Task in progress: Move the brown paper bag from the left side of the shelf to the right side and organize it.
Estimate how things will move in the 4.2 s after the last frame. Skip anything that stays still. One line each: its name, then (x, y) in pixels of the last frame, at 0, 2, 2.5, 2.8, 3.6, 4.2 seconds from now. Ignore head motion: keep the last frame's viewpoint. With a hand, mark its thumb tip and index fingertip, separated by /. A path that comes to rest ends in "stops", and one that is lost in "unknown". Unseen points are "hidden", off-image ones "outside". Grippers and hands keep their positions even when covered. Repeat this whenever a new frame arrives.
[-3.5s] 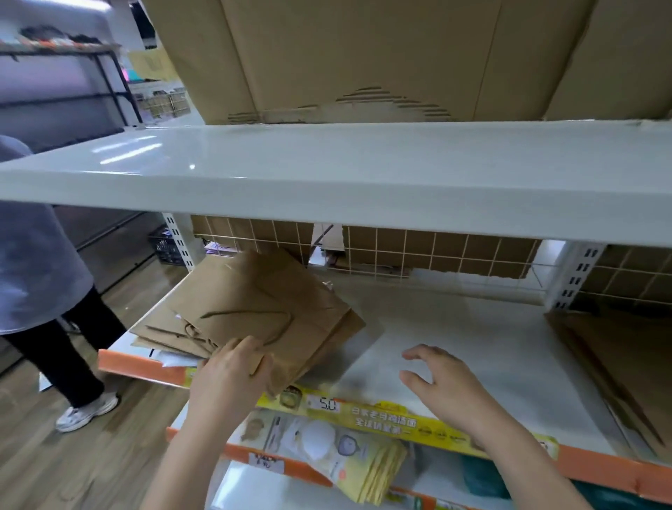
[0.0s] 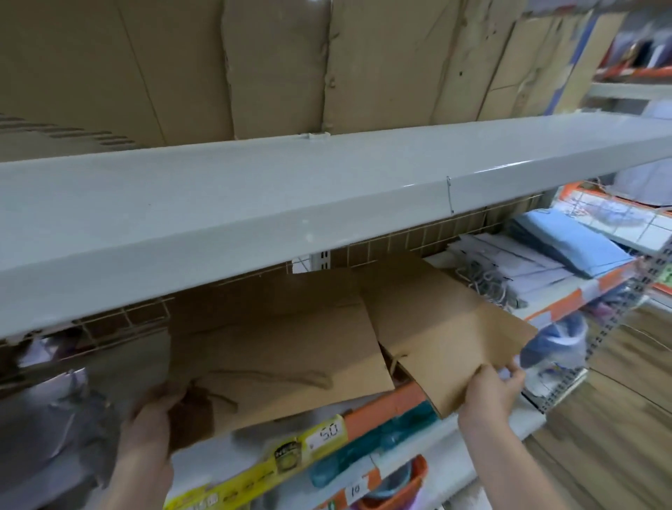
brown paper bag with cord handle: hidden (362, 383) (412, 319) (399, 322) (392, 326) (397, 303)
brown paper bag: (446, 326) (459, 278) hidden hidden hidden hidden
right hand: (490, 372)/(510, 356) (427, 323)/(414, 324) (473, 314)/(466, 297) (452, 320)/(449, 314) (443, 300)/(436, 291) (370, 351)/(358, 324)

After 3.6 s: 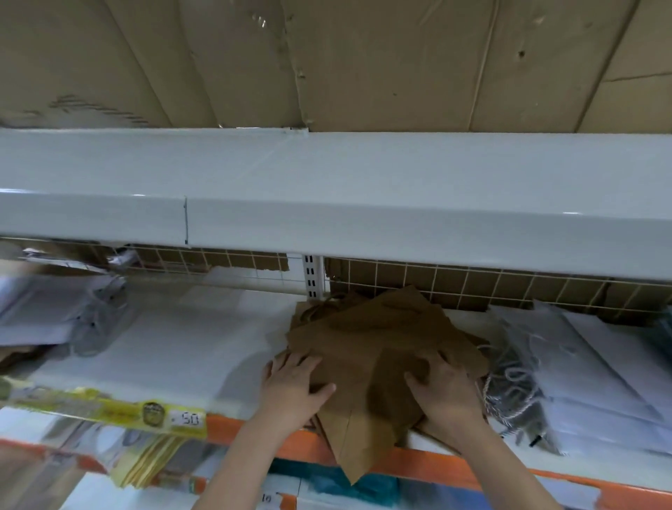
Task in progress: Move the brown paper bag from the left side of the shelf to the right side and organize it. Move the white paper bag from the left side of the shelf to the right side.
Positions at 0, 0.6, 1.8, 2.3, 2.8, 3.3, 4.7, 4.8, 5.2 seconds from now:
brown paper bag with cord handle: (376, 368) (363, 348) stops
translucent white bag: (47, 308) (47, 308) (63, 314) (86, 320) (73, 318) (78, 294) (70, 273) (79, 277) (103, 291)
translucent white bag: hidden hidden hidden hidden hidden (21, 334) (55, 349) (69, 350) (102, 348)
left hand: (333, 378)/(321, 347) (138, 371)/(137, 345) outside outside outside outside outside outside outside
right hand: (406, 368)/(414, 354) (243, 369)/(260, 338) (98, 331)/(117, 313) (76, 337)/(76, 347) (68, 331)/(78, 337) (91, 320)/(90, 317) (96, 325)/(117, 313) (113, 329)/(128, 317) (127, 354)/(150, 342)

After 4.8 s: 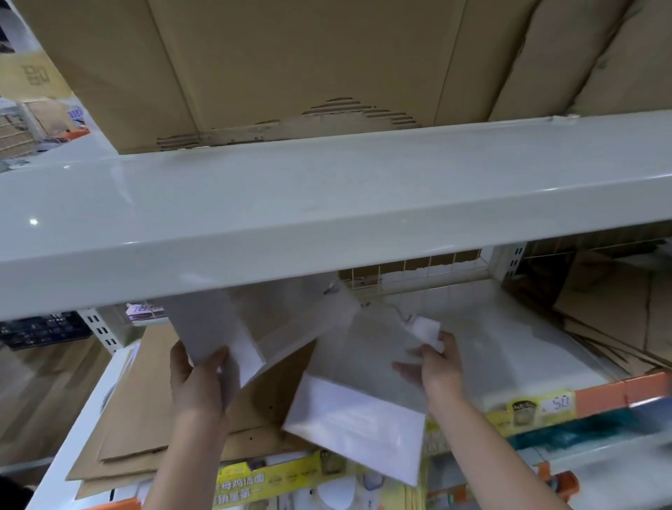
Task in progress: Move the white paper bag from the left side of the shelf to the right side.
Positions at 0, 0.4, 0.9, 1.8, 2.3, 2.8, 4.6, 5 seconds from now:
translucent white bag: (255, 321) (301, 329) (386, 341) (534, 298) (571, 286) hidden hidden outside
translucent white bag: (365, 391) (422, 373) (579, 370) outside outside hidden hidden outside
left hand: (220, 347)/(199, 329) (266, 358)/(249, 339) (360, 378)/(344, 359) (521, 324)/(511, 309) (569, 302)/(542, 289) unknown
right hand: (421, 348)/(430, 332) (475, 364)/(495, 343) (580, 355)/(589, 343) outside outside unknown

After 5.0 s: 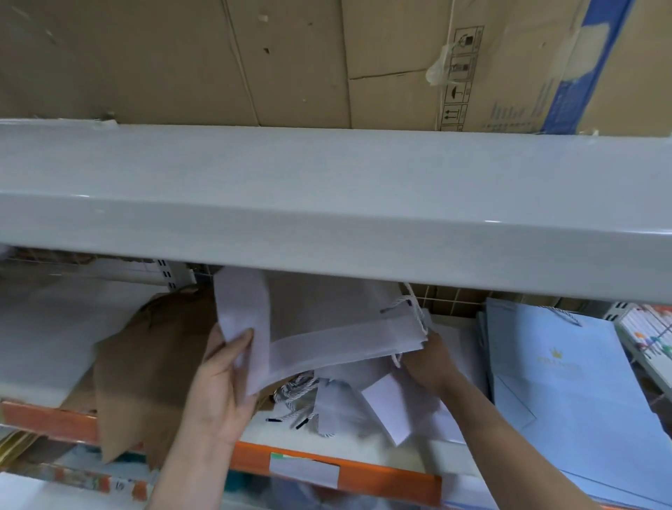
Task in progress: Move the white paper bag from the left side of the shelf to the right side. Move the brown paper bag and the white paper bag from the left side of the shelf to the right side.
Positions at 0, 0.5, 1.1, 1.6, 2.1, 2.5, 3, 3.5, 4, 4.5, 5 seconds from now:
translucent white bag: (310, 324) (352, 348) (344, 344) (373, 346) (378, 348) stops
left hand: (252, 336)/(249, 302) (291, 322)/(308, 326) (324, 363)/(326, 358) (359, 377)/(346, 384) (267, 350)/(260, 327) (108, 372)/(110, 345) outside outside outside outside outside
right hand: (393, 346)/(389, 340) (429, 336)/(414, 313) (424, 321)/(428, 302) (403, 376)/(401, 366) (369, 354)/(372, 329) (244, 371)/(260, 342) (112, 378)/(143, 346) (59, 333)/(81, 310) outside outside outside

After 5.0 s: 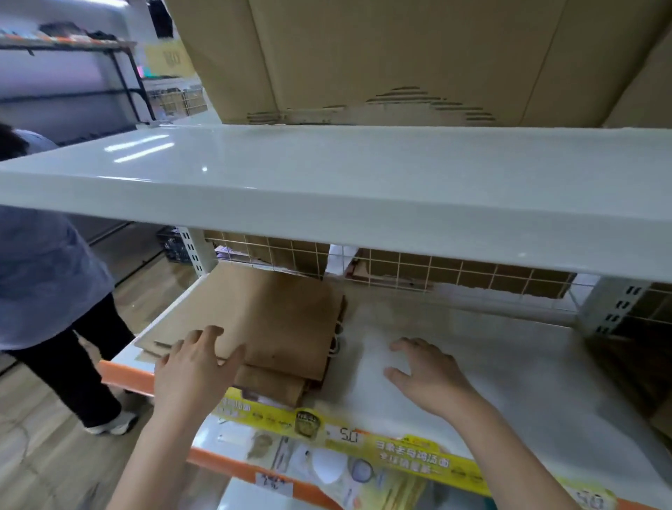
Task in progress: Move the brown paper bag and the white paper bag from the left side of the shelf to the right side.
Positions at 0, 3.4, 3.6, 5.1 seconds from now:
brown paper bag with punched holes: (257, 318) (428, 362) (464, 361) outside
white bag with rope handle: hidden (667, 441) outside outside
left hand: (242, 341)/(219, 329) (362, 398)/(371, 391) (400, 389)/(404, 383) outside/(664, 405)
right hand: (383, 362)/(387, 341) outside outside outside

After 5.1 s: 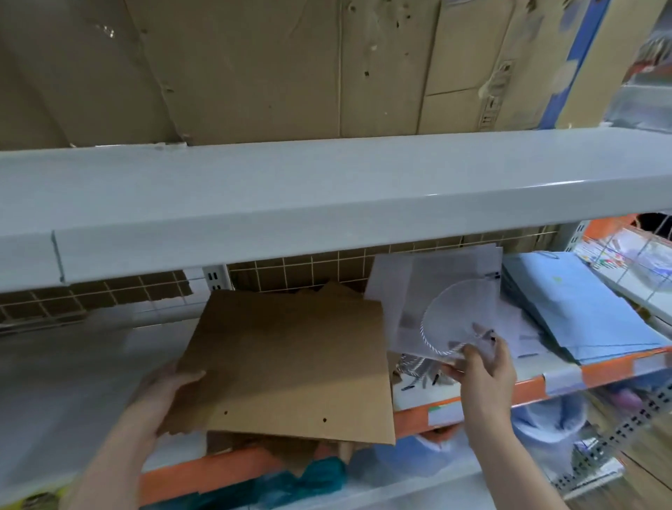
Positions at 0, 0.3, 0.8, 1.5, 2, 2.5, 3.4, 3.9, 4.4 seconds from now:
brown paper bag with punched holes: (289, 366) (297, 351) (294, 361) (287, 355) stops
white bag with rope handle: (436, 303) (443, 290) (442, 292) (427, 323) (449, 309) (460, 315) (456, 309) stops
left hand: (204, 374)/(199, 368) (231, 345)/(224, 345) (227, 334)/(205, 338) (379, 302)/(387, 296) (418, 325)/(415, 320) (451, 332)/(441, 340) (254, 375)/(242, 361) (132, 430)/(122, 415) (41, 458)/(28, 446)
right hand: (468, 355)/(469, 326) (482, 338)/(484, 308) (479, 324)/(484, 297) (482, 316)/(469, 296) (484, 292)/(489, 270) (480, 308)/(464, 288) (360, 342)/(356, 325) (278, 379)/(276, 354) (207, 379)/(207, 354)

